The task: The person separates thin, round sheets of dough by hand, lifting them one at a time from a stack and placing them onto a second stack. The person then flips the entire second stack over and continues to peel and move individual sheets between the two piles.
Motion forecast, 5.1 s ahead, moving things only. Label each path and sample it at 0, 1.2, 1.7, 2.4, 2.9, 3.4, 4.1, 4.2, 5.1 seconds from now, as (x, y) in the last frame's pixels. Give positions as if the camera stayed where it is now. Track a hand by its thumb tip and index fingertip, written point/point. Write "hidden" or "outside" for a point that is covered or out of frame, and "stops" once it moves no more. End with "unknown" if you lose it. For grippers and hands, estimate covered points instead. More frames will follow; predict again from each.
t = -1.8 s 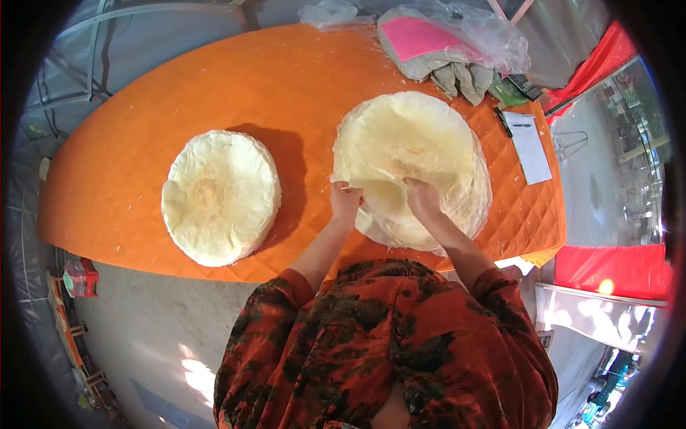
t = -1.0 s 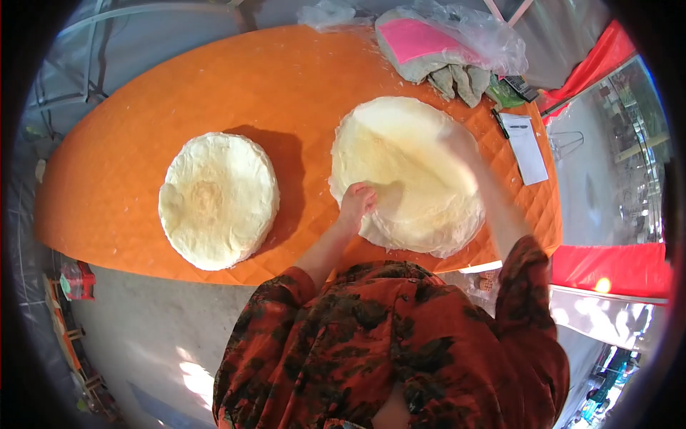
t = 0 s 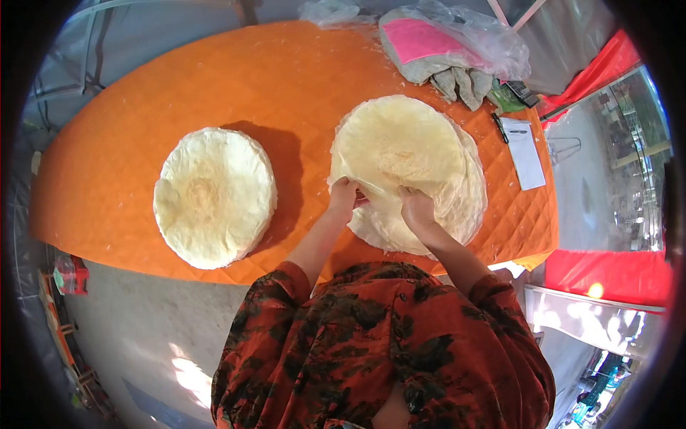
bunch of thin round dough sheets: (399, 153) (414, 151) (456, 140) (433, 190) (433, 188) (442, 170) (428, 184) (428, 185) (406, 149)
left hand: (358, 184)/(360, 181) (368, 223)/(364, 219) (385, 228)/(386, 227) (393, 223)/(393, 220) (401, 217)/(397, 220) (393, 224)/(394, 219) (395, 222)/(397, 220) (395, 219)/(398, 218) (347, 192)/(339, 184)
right hand: (408, 201)/(403, 192) (424, 191)/(416, 185) (482, 184)/(473, 168) (405, 237)/(415, 223) (409, 231)/(416, 219) (474, 178)/(478, 178) (417, 228)/(414, 222) (414, 233)/(413, 225) (400, 189)/(394, 185)

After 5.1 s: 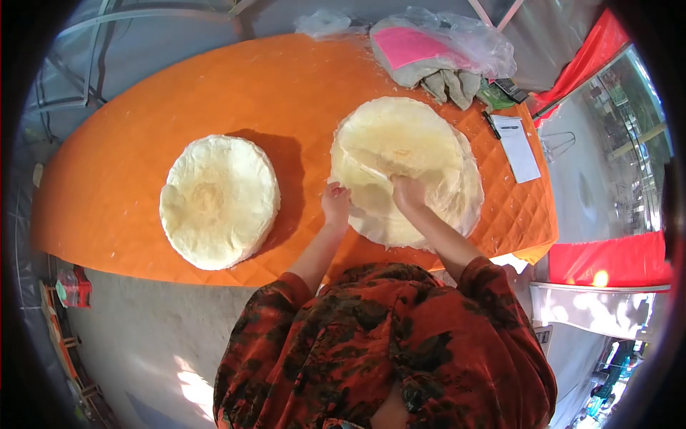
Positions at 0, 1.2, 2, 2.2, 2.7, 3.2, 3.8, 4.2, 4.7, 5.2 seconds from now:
bunch of thin round dough sheets: (401, 147) (393, 151) (413, 108) (424, 94) (397, 148) (397, 156) (398, 175) (406, 178) (402, 180) (396, 180)
left hand: (347, 191)/(339, 184) (376, 206)/(366, 185) (368, 197)/(366, 190) (368, 196)/(367, 190) (372, 196)/(373, 189) (372, 182)/(372, 178) (360, 204)/(362, 199) (364, 206)/(361, 197) stops
right hand: (398, 185)/(392, 182) (383, 197)/(386, 182) (447, 106)/(444, 108) (443, 130)/(434, 121) (399, 185)/(396, 182) (414, 216)/(398, 223) (447, 202)/(447, 186) (455, 203)/(458, 192) (450, 183)/(456, 181) (449, 177)/(453, 176)

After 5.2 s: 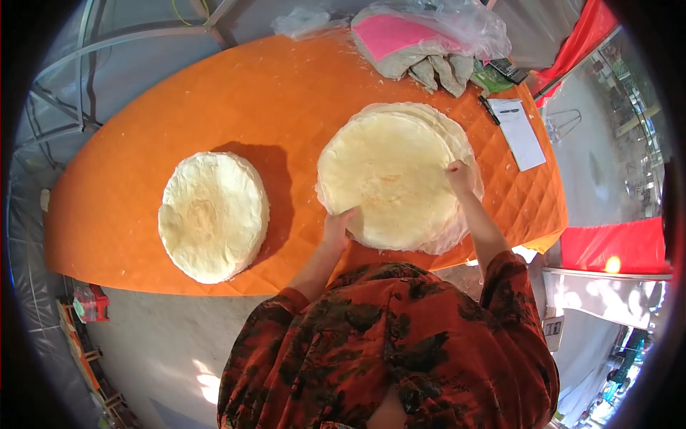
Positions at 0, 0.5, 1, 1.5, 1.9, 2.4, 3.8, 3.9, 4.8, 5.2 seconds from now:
left hand: (355, 211)/(352, 203) (351, 208)/(346, 198) (326, 196)/(346, 191) (343, 203)/(346, 189) (333, 198)/(348, 193) (341, 196)/(346, 191) (337, 196)/(345, 191) (336, 197)/(346, 191) (347, 201)/(350, 192) (330, 192)/(348, 190)
right hand: (445, 171)/(449, 170) (453, 163)/(458, 161) (343, 213)/(351, 187) (351, 209)/(350, 185) (351, 206)/(348, 182) (347, 197)/(351, 183) (357, 196)/(351, 184) (353, 199)/(351, 188) (367, 210)/(363, 189) (354, 198)/(353, 183)

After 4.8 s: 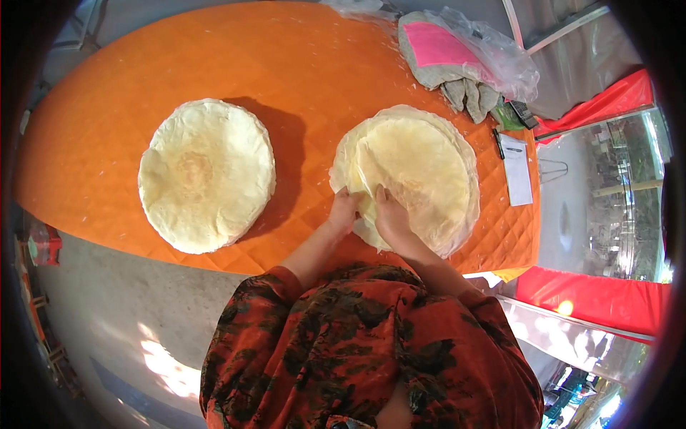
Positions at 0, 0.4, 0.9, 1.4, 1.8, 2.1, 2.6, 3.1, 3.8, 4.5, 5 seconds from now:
bunch of thin round dough sheets: (412, 177) (409, 174) (408, 174) (409, 173) (409, 172) (410, 164) (404, 170) (443, 153) (401, 181) (411, 185) (405, 187)
left hand: (363, 194)/(366, 186) (350, 180)/(367, 183) (352, 184)/(364, 184) (356, 184)/(367, 183) (365, 190)/(368, 187) (365, 190)/(368, 190) (359, 189)/(367, 190) (364, 200)/(361, 191) (350, 182)/(345, 176) (367, 185)/(364, 178) (359, 206)/(357, 192)
right hand: (382, 208)/(383, 187) (374, 194)/(375, 178) (372, 190)/(375, 181) (368, 195)/(377, 182) (374, 200)/(380, 185) (380, 185)/(380, 177) (365, 190)/(373, 184) (457, 131)/(463, 112) (454, 202)/(446, 197) (458, 204)/(452, 203) (459, 209)/(449, 202)

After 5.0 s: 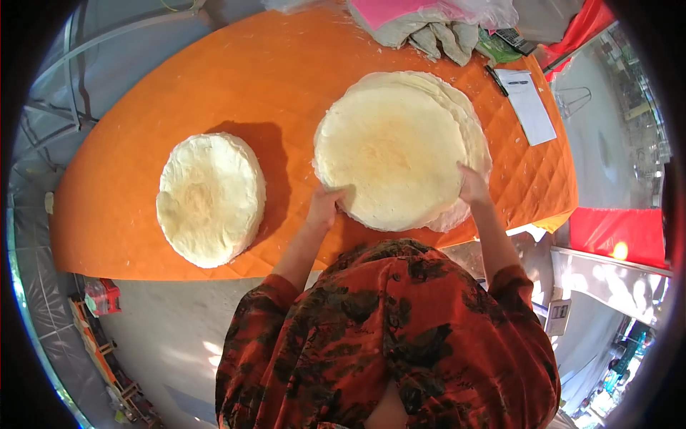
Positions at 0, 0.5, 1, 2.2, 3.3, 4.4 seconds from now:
left hand: (344, 189)/(342, 176) (325, 166)/(322, 157) (331, 184)/(324, 174) (321, 163)/(315, 162) (309, 167)/(318, 163) (323, 169)/(315, 161)
right hand: (458, 164)/(447, 159) (457, 167)/(449, 162) (451, 140)/(442, 138) (448, 148)/(442, 148) (445, 153)/(454, 155) (449, 146)/(449, 141)

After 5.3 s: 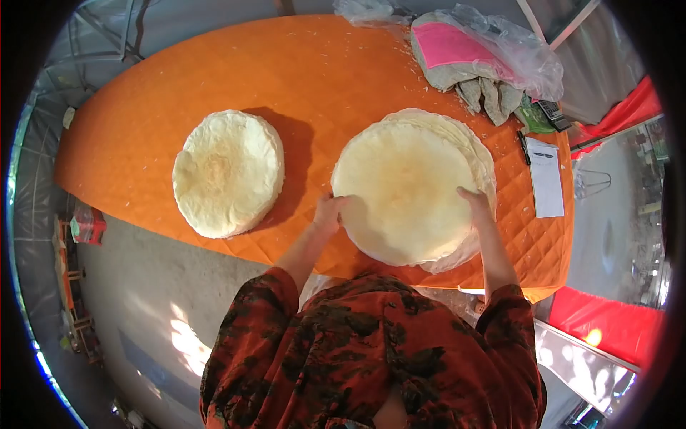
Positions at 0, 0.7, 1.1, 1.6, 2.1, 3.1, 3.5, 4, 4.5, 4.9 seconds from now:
bunch of thin round dough sheets: (404, 193) (391, 192) (389, 192) (388, 189) (391, 187) (388, 189) (393, 190) (394, 190) (406, 194) (402, 210)
left hand: (351, 199)/(346, 190) (341, 198)/(353, 197) (343, 199)/(350, 196) (349, 198)/(351, 197) (350, 199)/(351, 203) (346, 200)/(348, 202) (350, 202)/(353, 203) (347, 198)/(353, 202) (365, 198)/(366, 183) (350, 220)/(353, 208)
right hand: (459, 189)/(458, 184) (347, 219)/(368, 195) (358, 212)/(369, 196) (349, 212)/(366, 196) (351, 215)/(365, 189) (348, 208)/(361, 192) (352, 207)/(365, 186) (356, 215)/(365, 191) (393, 268)/(387, 261) (456, 262)/(446, 248)

